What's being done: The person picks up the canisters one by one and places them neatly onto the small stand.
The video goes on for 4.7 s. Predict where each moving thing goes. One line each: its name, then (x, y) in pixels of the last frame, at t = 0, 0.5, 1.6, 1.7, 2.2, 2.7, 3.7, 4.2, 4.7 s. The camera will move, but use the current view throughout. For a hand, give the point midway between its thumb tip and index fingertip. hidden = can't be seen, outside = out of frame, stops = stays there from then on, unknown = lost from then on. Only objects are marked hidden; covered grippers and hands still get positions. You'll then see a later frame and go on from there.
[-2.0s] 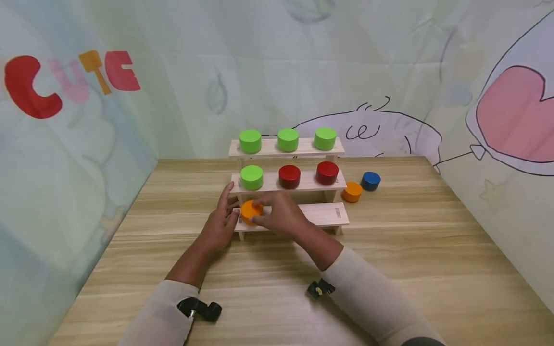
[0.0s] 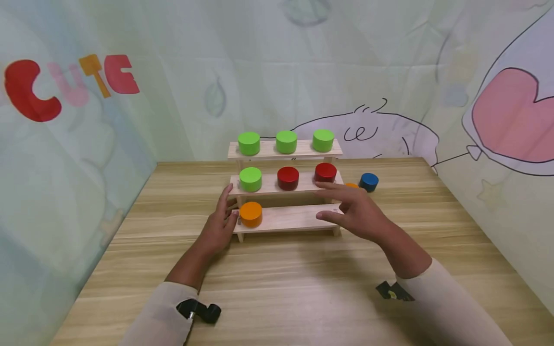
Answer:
right hand: (305, 205) (330, 190) (338, 186) (337, 186) (336, 189) (336, 191) (340, 194) (340, 192) (342, 180)

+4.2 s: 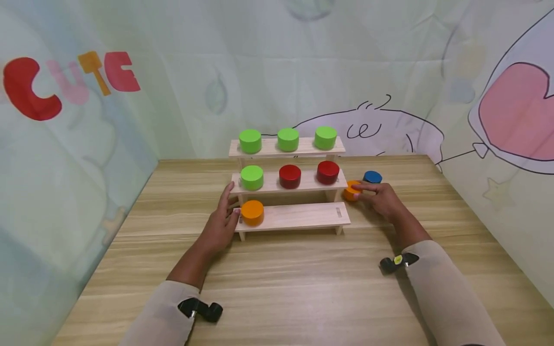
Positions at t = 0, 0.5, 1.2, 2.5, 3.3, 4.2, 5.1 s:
orange round canister: (352, 191) (356, 178) (362, 166) (323, 173) (296, 202) (293, 209) (291, 210)
right hand: (342, 190) (345, 178) (352, 164) (316, 176) (288, 203) (283, 211) (283, 213)

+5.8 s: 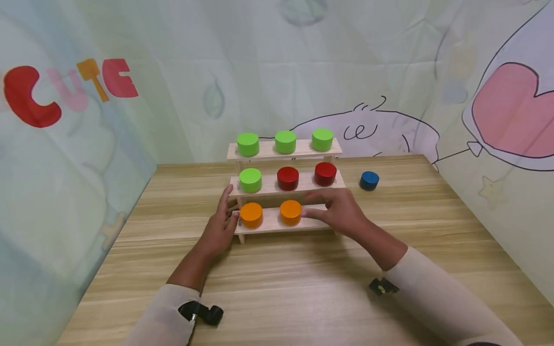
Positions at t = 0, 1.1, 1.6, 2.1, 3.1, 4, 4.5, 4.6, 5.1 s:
blue round canister: (369, 181) (369, 181) (369, 181) (369, 181) (369, 181) (373, 169) (369, 160) (369, 158) (360, 154)
right hand: (291, 206) (342, 169) (351, 169) (355, 172) (355, 180) (357, 167) (352, 158) (352, 155) (346, 150)

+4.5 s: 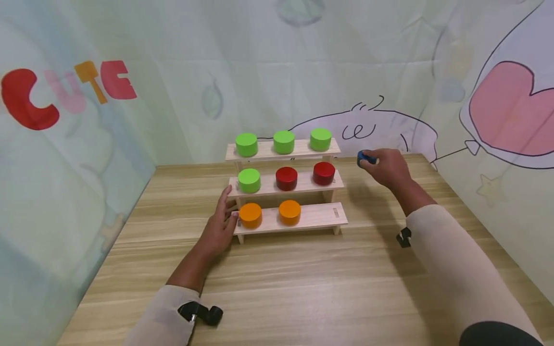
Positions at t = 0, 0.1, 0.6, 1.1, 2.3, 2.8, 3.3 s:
blue round canister: (367, 160) (367, 157) (358, 153) (344, 173) (326, 208) stops
right hand: (350, 158) (351, 154) (344, 150) (330, 175) (313, 205) stops

